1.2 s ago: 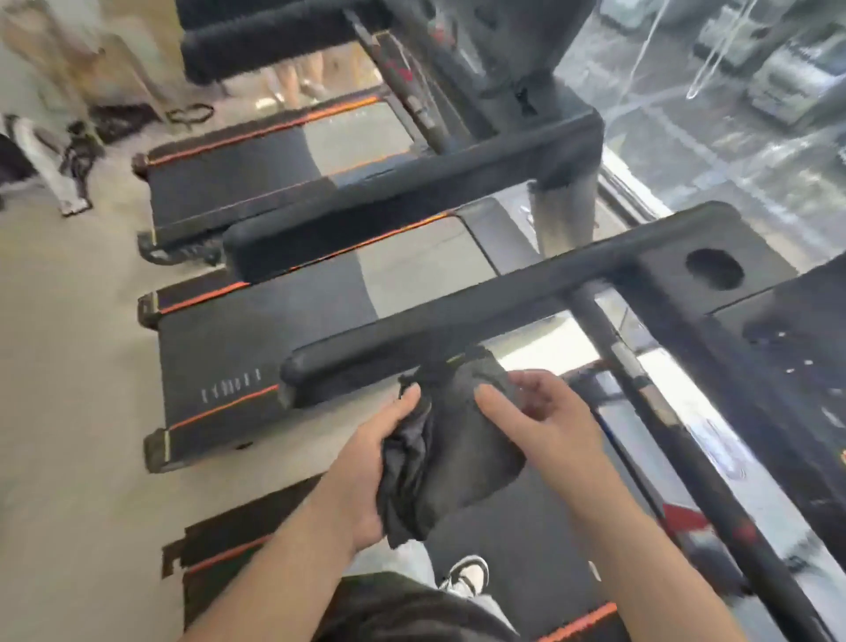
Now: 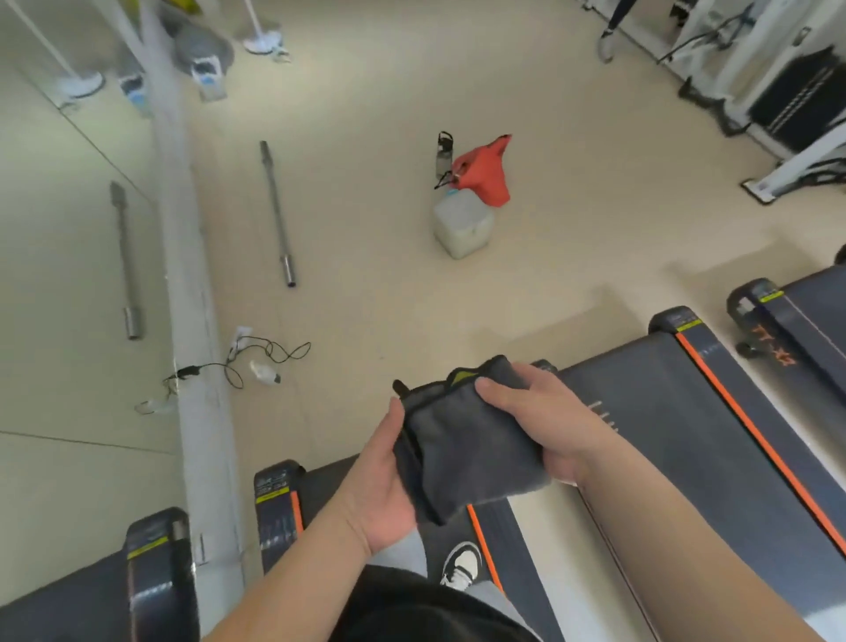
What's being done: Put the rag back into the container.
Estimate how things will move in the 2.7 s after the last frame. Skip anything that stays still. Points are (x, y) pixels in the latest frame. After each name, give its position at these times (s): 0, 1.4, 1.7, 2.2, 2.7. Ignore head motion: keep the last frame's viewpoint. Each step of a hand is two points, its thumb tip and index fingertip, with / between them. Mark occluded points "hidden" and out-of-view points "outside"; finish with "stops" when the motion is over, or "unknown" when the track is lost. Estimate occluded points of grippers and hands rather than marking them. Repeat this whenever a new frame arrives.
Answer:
dark gray rag: (468, 441) (439, 176) (456, 124) (470, 141) (467, 207)
left hand: (417, 395)/(468, 414) (424, 169)/(428, 168) (445, 117)/(448, 116) (461, 136)/(463, 136) (462, 201)/(460, 200)
right hand: (471, 379)/(475, 386) (461, 159)/(456, 164) (478, 113)/(476, 121) (486, 137)/(484, 144) (482, 207)/(478, 212)

